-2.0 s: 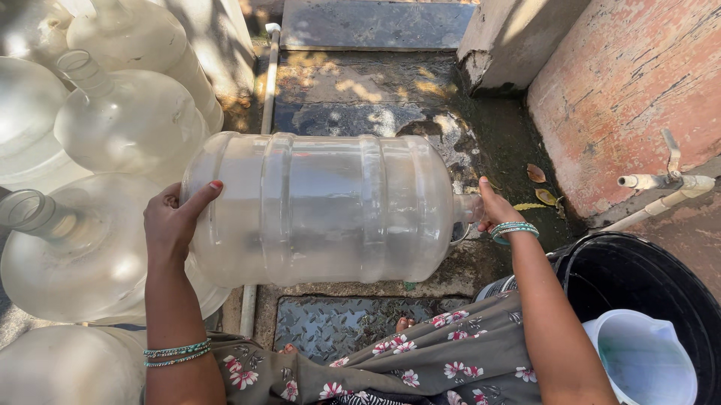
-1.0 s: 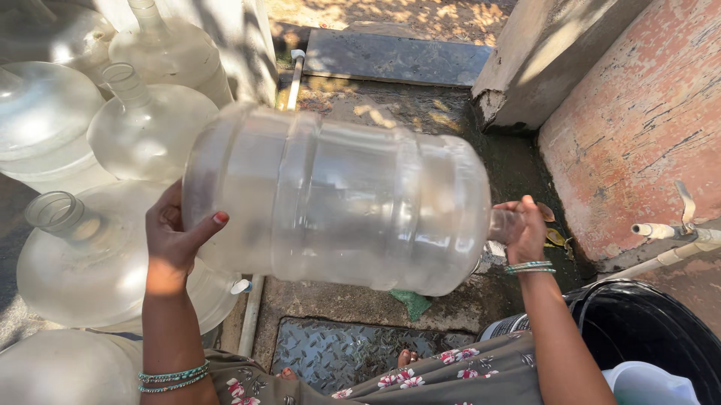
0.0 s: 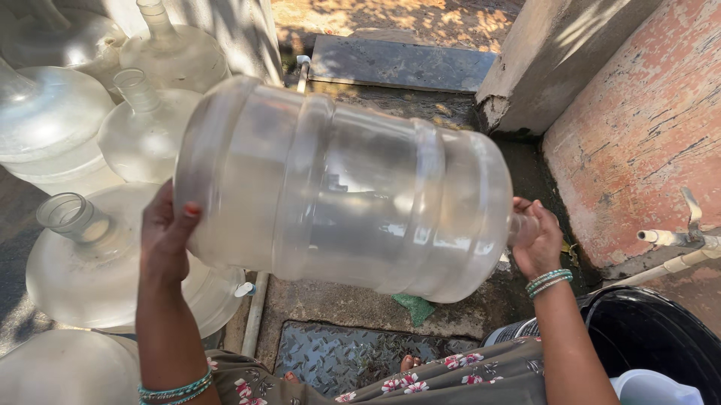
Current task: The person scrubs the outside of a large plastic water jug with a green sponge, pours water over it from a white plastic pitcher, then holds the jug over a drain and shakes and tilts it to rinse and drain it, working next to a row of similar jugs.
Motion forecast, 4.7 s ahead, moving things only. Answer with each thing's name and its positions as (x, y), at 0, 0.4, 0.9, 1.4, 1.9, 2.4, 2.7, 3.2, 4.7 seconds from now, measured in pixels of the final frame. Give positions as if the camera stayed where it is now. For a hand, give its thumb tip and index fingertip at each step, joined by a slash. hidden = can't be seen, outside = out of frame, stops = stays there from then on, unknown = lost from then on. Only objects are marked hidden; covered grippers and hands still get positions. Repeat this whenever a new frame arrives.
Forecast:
large clear plastic water jug: (344, 194) (342, 250) (352, 195) (345, 215) (354, 239) (347, 187) (349, 230) (344, 180) (386, 242)
left hand: (192, 203)/(195, 169) (249, 206)/(233, 220) (234, 213)/(218, 177) (231, 203)/(225, 197) (256, 202)/(246, 210) (156, 218)/(198, 186) (254, 207)/(238, 201) (149, 217)/(184, 184) unknown
right hand: (540, 204)/(521, 205) (495, 218)/(476, 244) (539, 200)/(510, 211) (528, 198)/(499, 214) (515, 208)/(492, 232) (582, 205)/(532, 205) (513, 210)/(493, 233) (563, 201)/(526, 202) (523, 207)/(516, 221)

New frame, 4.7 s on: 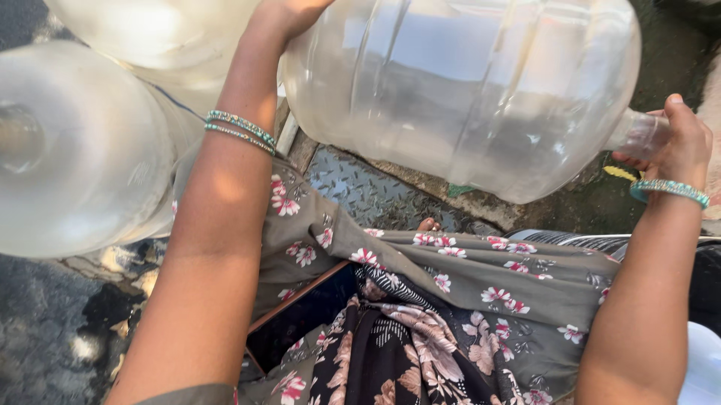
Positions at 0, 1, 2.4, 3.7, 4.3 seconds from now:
large clear plastic water jug: (462, 90) (460, 102) (484, 95) (480, 95) (477, 99)
black smartphone in an orange case: (302, 317) (302, 317) (302, 317) (316, 329) (251, 343)
right hand: (678, 102)/(648, 119) (664, 56)/(657, 63) (568, 73)/(619, 17) (550, 84)/(613, 20) (565, 90)/(616, 33)

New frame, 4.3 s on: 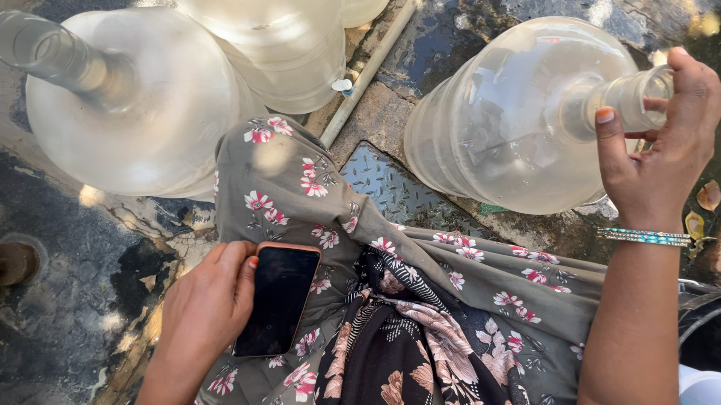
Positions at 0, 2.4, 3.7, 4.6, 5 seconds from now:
large clear plastic water jug: (520, 118) (527, 132) (519, 124) outside (483, 42)
black smartphone in an orange case: (276, 300) (280, 295) (328, 290) hidden hidden
left hand: (256, 260)/(254, 254) (280, 360)/(250, 273) (318, 275)/(322, 263) outside outside
right hand: (607, 121)/(666, 74) (613, 124)/(614, 119) (590, 113)/(627, 96) outside (657, 129)/(619, 142)

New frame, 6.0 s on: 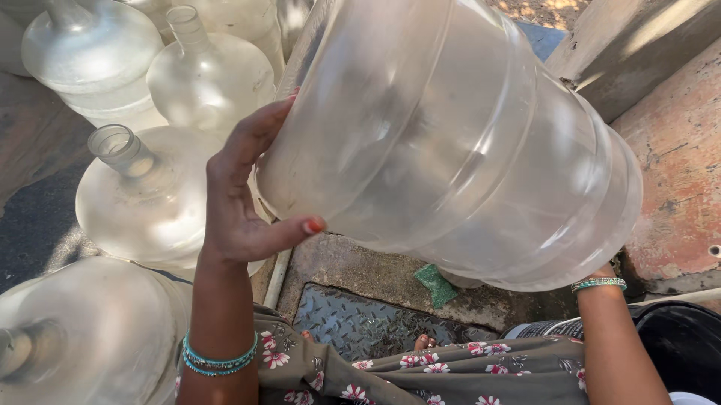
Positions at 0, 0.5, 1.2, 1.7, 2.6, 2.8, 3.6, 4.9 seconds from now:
large clear plastic water jug: (445, 146) (394, 196) (401, 198) (415, 184) (391, 192) (390, 196) (388, 206) (407, 194)
left hand: (322, 215)/(285, 108) (303, 172)/(286, 142) (314, 180)/(292, 159) (318, 181)/(299, 141) (306, 175)/(286, 148) (304, 176)/(285, 150) (308, 171)/(283, 162) (338, 180)/(302, 145)
right hand: (590, 189)/(562, 177) (543, 212)/(524, 217) (549, 216)/(529, 224) (561, 203)/(549, 214) (552, 210)/(532, 233) (547, 211)/(527, 236) (536, 216)/(522, 244) (555, 209)/(530, 228)

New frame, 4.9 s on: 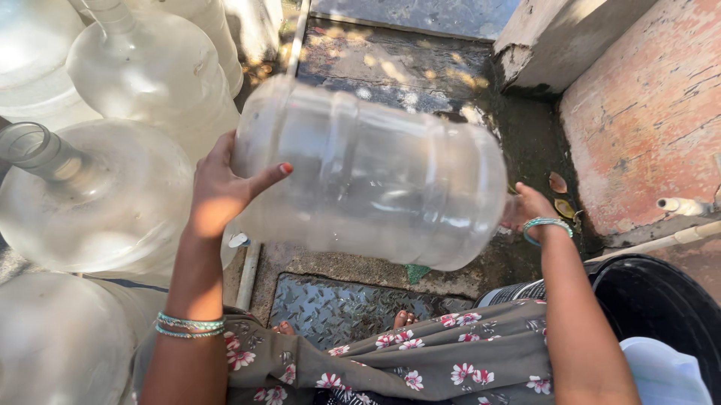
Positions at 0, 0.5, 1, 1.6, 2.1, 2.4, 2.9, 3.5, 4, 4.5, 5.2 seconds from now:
large clear plastic water jug: (370, 177) (371, 143) (363, 190) (363, 180) (373, 132) (359, 185) (364, 152) (367, 133) (363, 183) (360, 173) (359, 178)
left hand: (293, 169)/(253, 135) (247, 159)/(234, 114) (272, 170)/(251, 147) (271, 152)/(252, 149) (184, 159)/(203, 108) (268, 165)/(246, 152) (252, 159)/(234, 124) (165, 194)/(181, 113) (256, 161)/(238, 148) (260, 161)/(240, 145) (269, 159)/(237, 148)
right hand: (514, 179)/(492, 200) (536, 164)/(517, 167) (510, 179)/(492, 200) (520, 174)/(492, 197) (566, 163)/(537, 150) (508, 178)/(489, 200) (536, 162)/(498, 177) (570, 161)/(541, 159) (538, 165)/(511, 177) (519, 174)/(493, 191) (520, 171)/(499, 187)

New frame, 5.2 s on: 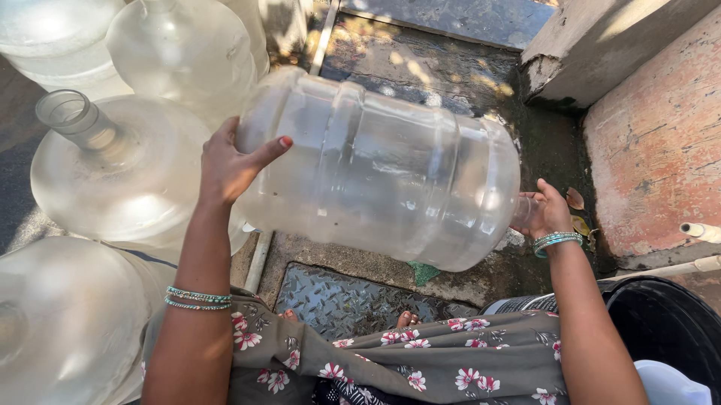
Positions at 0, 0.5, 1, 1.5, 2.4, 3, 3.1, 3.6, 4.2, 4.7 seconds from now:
large clear plastic water jug: (377, 171) (393, 120) (371, 178) (378, 164) (367, 192) (369, 170) (362, 187) (377, 121) (366, 166) (376, 172)
left hand: (290, 143)/(259, 130) (202, 128)/(215, 85) (274, 142)/(247, 135) (281, 138)/(257, 126) (272, 140)/(249, 150) (257, 124)/(248, 127) (277, 139)/(254, 153) (206, 129)/(214, 87) (263, 132)/(245, 120) (290, 145)/(258, 129)
right hand: (543, 179)/(519, 194) (587, 173)/(559, 163) (531, 183)/(513, 201) (542, 176)/(517, 189) (526, 187)/(501, 214) (547, 178)/(515, 192) (523, 188)/(499, 204) (595, 173)/(548, 167) (547, 174)/(519, 189) (547, 177)/(503, 200)

